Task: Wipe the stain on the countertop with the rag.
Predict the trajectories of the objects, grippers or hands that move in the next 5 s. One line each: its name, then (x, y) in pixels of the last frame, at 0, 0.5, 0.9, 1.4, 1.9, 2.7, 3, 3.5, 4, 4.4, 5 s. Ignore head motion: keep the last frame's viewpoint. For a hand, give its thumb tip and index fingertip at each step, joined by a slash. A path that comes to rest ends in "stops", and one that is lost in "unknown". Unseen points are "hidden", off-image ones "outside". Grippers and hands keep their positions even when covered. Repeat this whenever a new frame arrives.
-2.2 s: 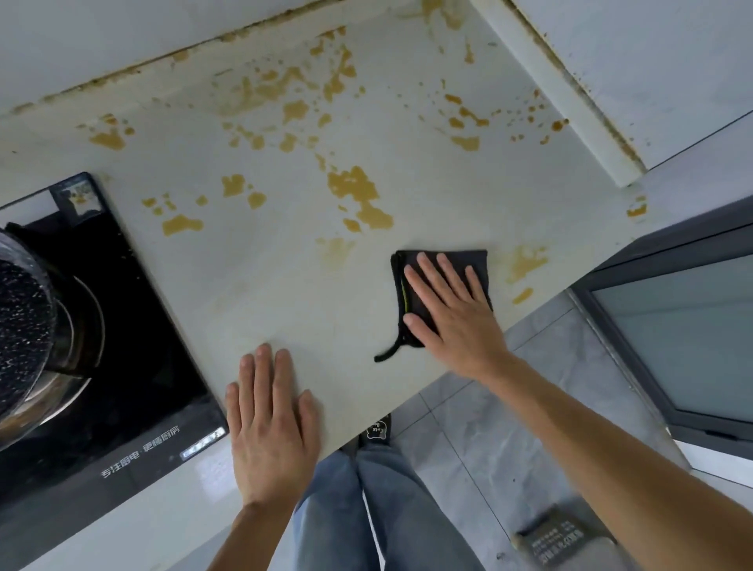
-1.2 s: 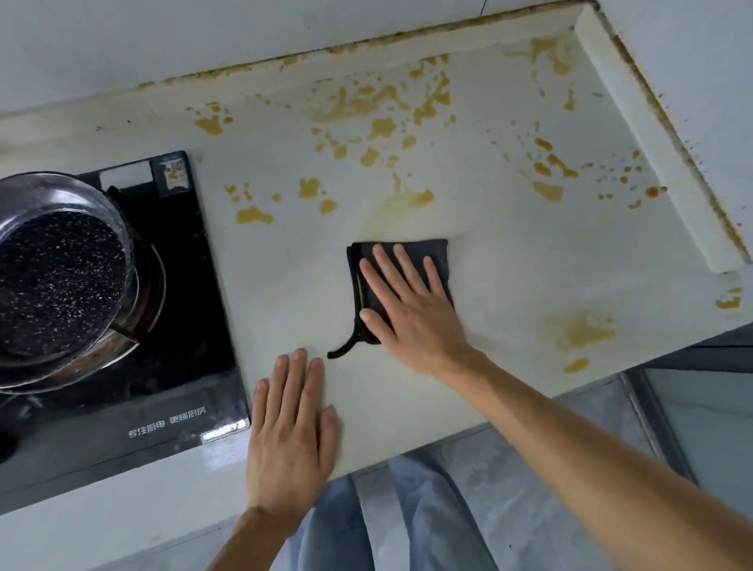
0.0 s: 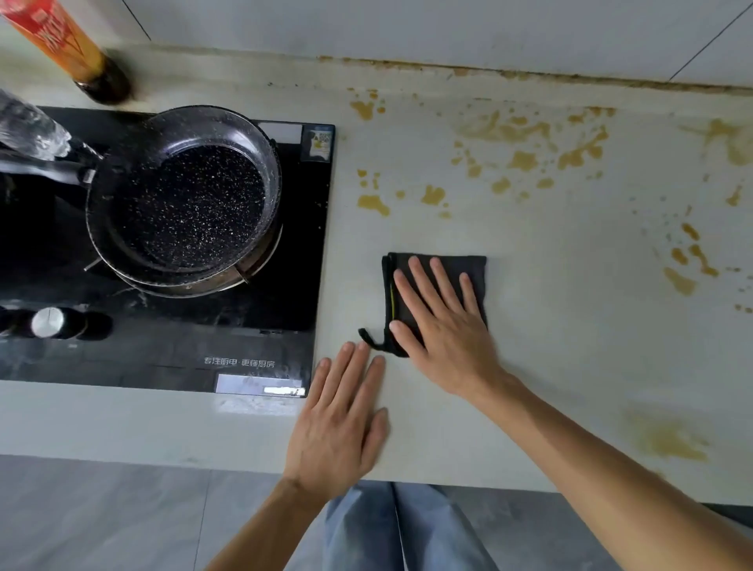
dark gray and yellow rag: (434, 303) (401, 264) (383, 226) (457, 218) (388, 190) (423, 229) (424, 217) (399, 216) (409, 206) (379, 127) (380, 125)
left hand: (376, 406)/(373, 357) (377, 406)/(374, 358) (378, 407)/(375, 359) (388, 358)/(381, 319) (396, 359)/(384, 312) (396, 358)/(383, 312) (396, 359)/(383, 313) (396, 354)/(383, 311) (398, 358)/(384, 312) (403, 348)/(389, 309) (393, 335)/(385, 311)
right hand: (399, 321)/(406, 272) (367, 282)/(373, 236) (351, 243)/(351, 201) (417, 231)/(427, 190) (356, 202)/(358, 162) (398, 192)/(416, 174) (401, 171)/(409, 170) (428, 251)/(412, 245) (380, 222)/(377, 181) (344, 130)/(354, 101) (349, 123)/(356, 98)

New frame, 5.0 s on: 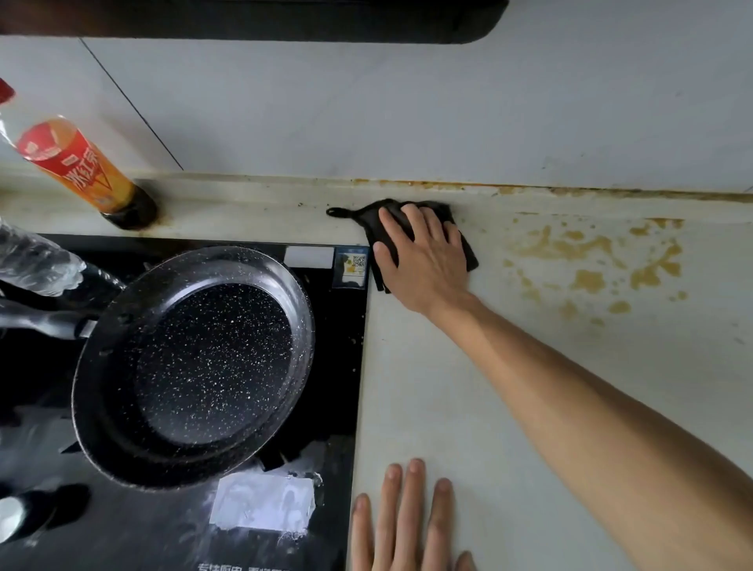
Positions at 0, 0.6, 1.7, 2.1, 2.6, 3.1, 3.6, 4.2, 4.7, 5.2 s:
dark gray and yellow rag: (419, 244) (506, 288) (615, 304) (558, 256) (645, 279) (676, 301) (719, 371) (745, 421) outside outside
left hand: (459, 536)/(440, 486) (457, 559)/(436, 481) (528, 392)/(508, 344) (523, 394)/(505, 343) (527, 395)/(508, 343) (526, 394)/(511, 343) (524, 396)/(513, 346) (531, 401)/(517, 350) (701, 397)/(669, 343) (684, 388)/(657, 340)
right hand: (385, 244)/(391, 215) (468, 296)/(470, 256) (578, 314)/(574, 270) (523, 259)/(530, 225) (607, 275)/(627, 243) (633, 300)/(646, 262) (670, 367)/(691, 326) (695, 425)/(706, 372) (737, 351)/(752, 308) (724, 292)/(731, 253)

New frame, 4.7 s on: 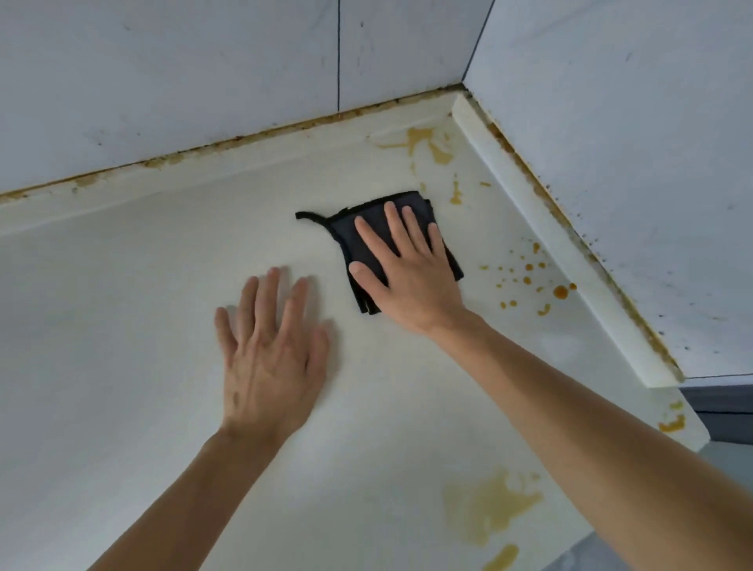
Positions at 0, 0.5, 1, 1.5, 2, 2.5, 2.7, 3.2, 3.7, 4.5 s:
dark gray and yellow rag: (395, 251) (381, 199) (389, 247) (394, 242) (390, 254) (395, 248) (398, 252) (419, 246) (456, 192) (393, 293)
right hand: (360, 264)/(367, 219) (346, 213)/(349, 173) (388, 285)/(353, 250) (333, 224)/(367, 236) (402, 229)/(393, 233) (345, 235)/(371, 229) (359, 234)/(366, 230) (471, 200)/(461, 223) (490, 63)/(513, 119) (359, 250)/(371, 274)

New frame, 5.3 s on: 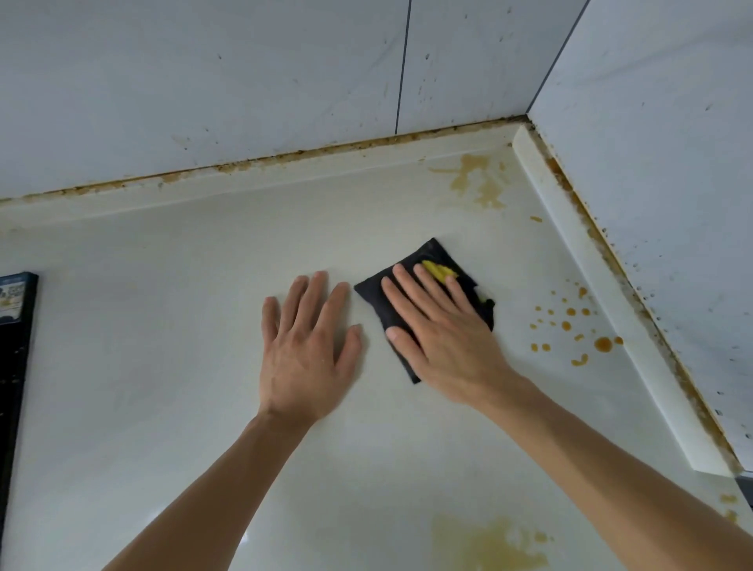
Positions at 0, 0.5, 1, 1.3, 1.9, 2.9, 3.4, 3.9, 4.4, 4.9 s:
dark gray and yellow rag: (425, 306) (420, 244) (441, 195) (494, 192) (509, 253) (578, 397) (561, 418) (607, 488) (707, 569) (615, 493)
left hand: (348, 326)/(334, 289) (349, 328)/(335, 290) (349, 329)/(334, 290) (349, 330)/(334, 290) (352, 326)/(336, 287) (369, 351)/(352, 311) (402, 434)/(392, 383) (400, 433)/(391, 384) (400, 435)/(392, 388) (375, 559)/(359, 488)
right hand: (396, 326)/(395, 281) (392, 261)/(389, 223) (410, 202)/(414, 171) (458, 193)/(472, 162) (476, 264)/(483, 225) (539, 407)/(543, 355) (523, 429)/(531, 372) (563, 485)/(583, 428) (656, 545)/(688, 498) (565, 479)/(590, 423)

